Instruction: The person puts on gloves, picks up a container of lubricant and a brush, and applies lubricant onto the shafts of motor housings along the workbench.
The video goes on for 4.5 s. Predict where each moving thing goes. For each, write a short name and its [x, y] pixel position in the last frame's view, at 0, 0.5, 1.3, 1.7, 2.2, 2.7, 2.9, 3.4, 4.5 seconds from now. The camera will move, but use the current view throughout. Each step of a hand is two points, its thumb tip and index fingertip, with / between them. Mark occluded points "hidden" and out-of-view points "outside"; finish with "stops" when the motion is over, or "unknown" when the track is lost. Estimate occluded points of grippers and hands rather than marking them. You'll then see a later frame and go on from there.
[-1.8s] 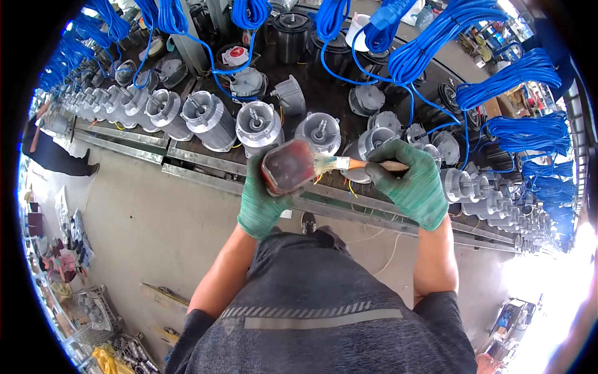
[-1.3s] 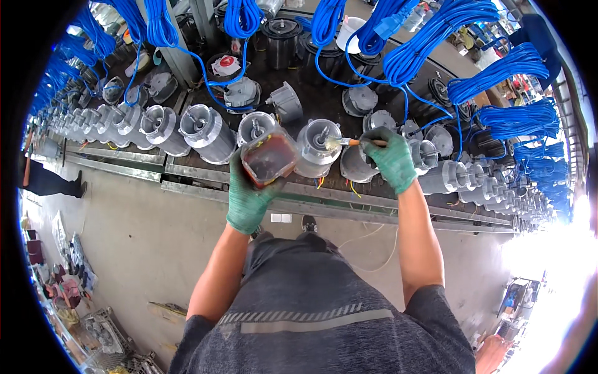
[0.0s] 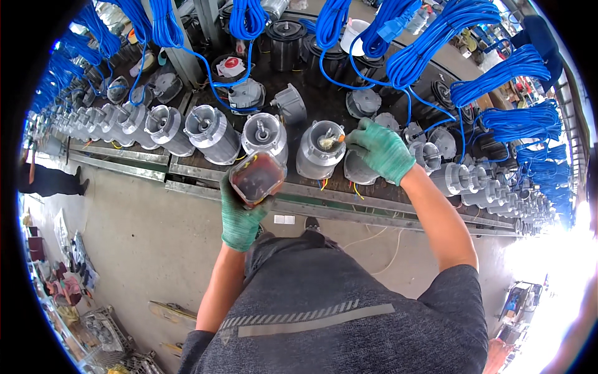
clear plastic lubricant container: [257, 178] [244, 184] [198, 196] [196, 193] [195, 192] [186, 181] [170, 177] [153, 165] [142, 155]
small orange-handled brush: [342, 138] [300, 126] [256, 129] [263, 127] [281, 135] [183, 171] [164, 170] [150, 161] [220, 115]
left hand: [273, 201]/[241, 165] [259, 207]/[229, 173] [211, 216]/[185, 187] [208, 214]/[184, 184] [210, 212]/[182, 180] [196, 203]/[169, 167] [179, 200]/[156, 162] [160, 186]/[145, 152] [149, 172]/[136, 145]
right hand: [355, 147]/[348, 141] [313, 136]/[308, 128] [257, 132]/[260, 125] [271, 136]/[264, 135] [295, 147]/[287, 133] [190, 178]/[191, 163] [170, 178]/[172, 164] [152, 166]/[154, 156] [221, 115]/[227, 111]

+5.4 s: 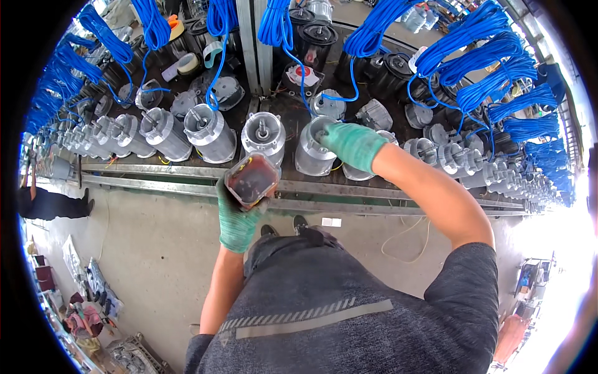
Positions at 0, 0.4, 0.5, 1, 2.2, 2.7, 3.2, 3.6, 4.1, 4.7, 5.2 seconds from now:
clear plastic lubricant container: [252, 180] [258, 180] [259, 180] [249, 193] [205, 187] [207, 188] [194, 189] [167, 197] [158, 197] [159, 196] [152, 189]
small orange-handled brush: [343, 127] [345, 127] [348, 126] [300, 122] hidden [278, 124] [247, 119] [217, 114] [212, 106] stops
left hand: [269, 201]/[236, 169] [274, 201]/[241, 169] [273, 202]/[242, 168] [267, 211]/[233, 182] [218, 208]/[189, 179] [223, 207]/[193, 179] [210, 206]/[181, 180] [180, 212]/[158, 186] [168, 215]/[151, 189] [170, 213]/[149, 187] [163, 205]/[144, 182]
right hand: [329, 147]/[323, 142] [358, 141]/[351, 134] [366, 141]/[359, 132] [313, 124]/[310, 119] [278, 142]/[272, 140] [300, 133]/[289, 128] [260, 121]/[260, 109] [225, 111]/[223, 105] [215, 100]/[213, 97] [203, 99]/[212, 96] [196, 126]/[193, 128]

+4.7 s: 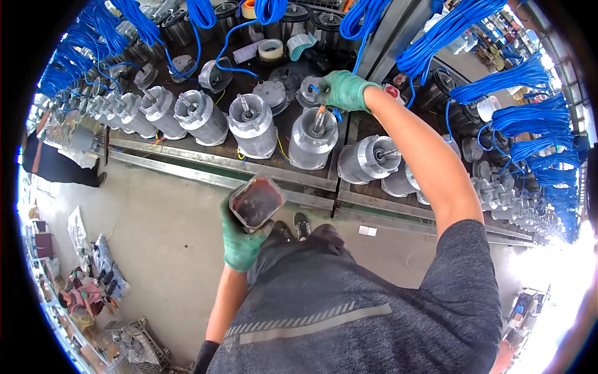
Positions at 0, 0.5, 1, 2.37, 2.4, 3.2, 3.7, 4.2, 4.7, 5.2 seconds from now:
clear plastic lubricant container: [256, 202] [246, 193] [230, 177] [225, 163] [225, 162] [213, 146] [197, 151] [186, 160] [175, 161] [171, 162]
small orange-handled brush: [322, 109] [328, 116] [335, 123] [236, 150] [236, 149] [269, 123] [272, 101] [266, 103] [259, 105] [212, 98]
left hand: [271, 225]/[241, 189] [264, 215]/[233, 182] [243, 200]/[216, 164] [236, 186]/[206, 146] [236, 186]/[206, 146] [226, 169]/[198, 136] [210, 169]/[184, 142] [198, 178]/[175, 151] [184, 181]/[165, 151] [181, 182]/[159, 152]
right hand: [318, 101]/[324, 99] [314, 131]/[305, 131] [356, 137]/[337, 127] [248, 158]/[244, 141] [248, 158]/[244, 141] [283, 116]/[285, 117] [276, 97]/[280, 94] [243, 107]/[240, 104] [277, 115]/[260, 110] [219, 98]/[221, 91]

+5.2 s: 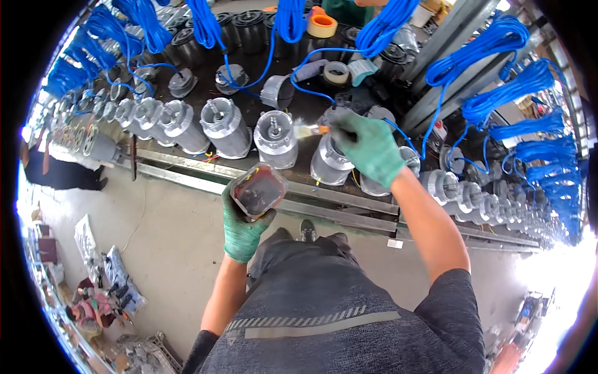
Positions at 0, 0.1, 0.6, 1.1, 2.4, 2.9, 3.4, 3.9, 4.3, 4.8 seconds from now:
clear plastic lubricant container: [259, 191] [255, 193] [231, 196] [201, 175] [201, 165] [206, 162] [182, 143] [168, 144] [161, 152] [164, 150]
small orange-handled brush: [324, 129] [305, 123] [276, 112] hidden [207, 156] [205, 154] [209, 131] [236, 110] [226, 99] [226, 106]
left hand: [273, 214]/[240, 179] [272, 216]/[238, 183] [249, 217]/[216, 186] [212, 196]/[189, 160] [210, 188]/[188, 147] [214, 185]/[191, 145] [189, 163]/[173, 132] [175, 161]/[159, 135] [171, 167]/[153, 143] [173, 167]/[156, 142]
right hand: [336, 131]/[334, 123] [316, 122]/[315, 119] [277, 110]/[277, 105] [284, 138]/[275, 134] [226, 175]/[211, 156] [219, 174]/[210, 159] [219, 137]/[216, 128] [244, 107]/[242, 104] [225, 99]/[225, 96] [214, 108]/[218, 103]

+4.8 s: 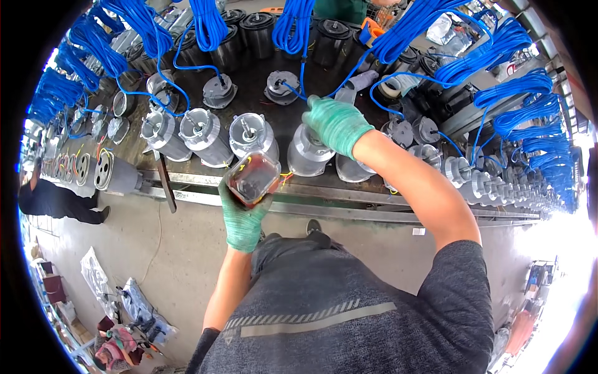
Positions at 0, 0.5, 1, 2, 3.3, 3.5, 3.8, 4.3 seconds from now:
clear plastic lubricant container: [252, 178] [248, 179] [240, 185] [190, 194] [189, 199] [189, 197] [188, 185] [184, 175]
small orange-handled brush: [323, 124] [329, 133] [302, 120] hidden [256, 112] [271, 118] [271, 111] [183, 158]
left hand: [271, 197]/[237, 168] [265, 198]/[233, 169] [258, 203]/[223, 174] [205, 211]/[178, 186] [206, 216]/[175, 191] [206, 213]/[176, 188] [204, 202]/[176, 176] [195, 194]/[165, 162]
right hand: [313, 126]/[314, 121] [347, 138]/[332, 131] [317, 123]/[312, 114] [255, 131]/[244, 131] [263, 112]/[262, 106] [278, 113]/[279, 110] [280, 109]/[280, 109] [194, 154]/[190, 148]

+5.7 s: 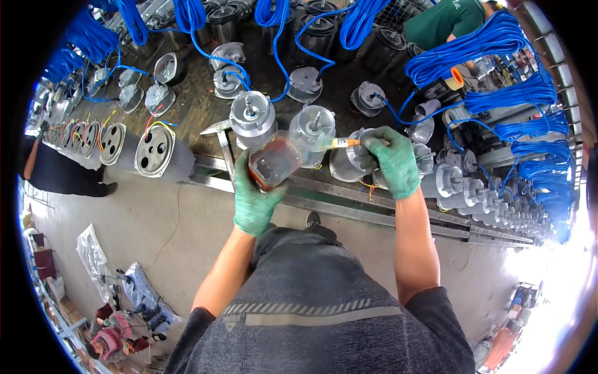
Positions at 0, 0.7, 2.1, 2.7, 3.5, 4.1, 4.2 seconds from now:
clear plastic lubricant container: [276, 161] [262, 172] [250, 183] [253, 183] [298, 179] [356, 185] [362, 186]
small orange-handled brush: [353, 142] [314, 111] [256, 93] [285, 113] [347, 159] [389, 188] [395, 189]
left hand: [288, 185]/[255, 149] [278, 194]/[240, 159] [267, 205]/[230, 173] [271, 204]/[232, 174] [308, 203]/[275, 163] [360, 209]/[347, 167] [365, 211]/[353, 169]
right hand: [367, 142]/[363, 140] [313, 112]/[309, 105] [259, 88]/[258, 86] [257, 115]/[250, 113] [370, 167]/[371, 154] [404, 207]/[410, 190] [409, 206]/[415, 190]

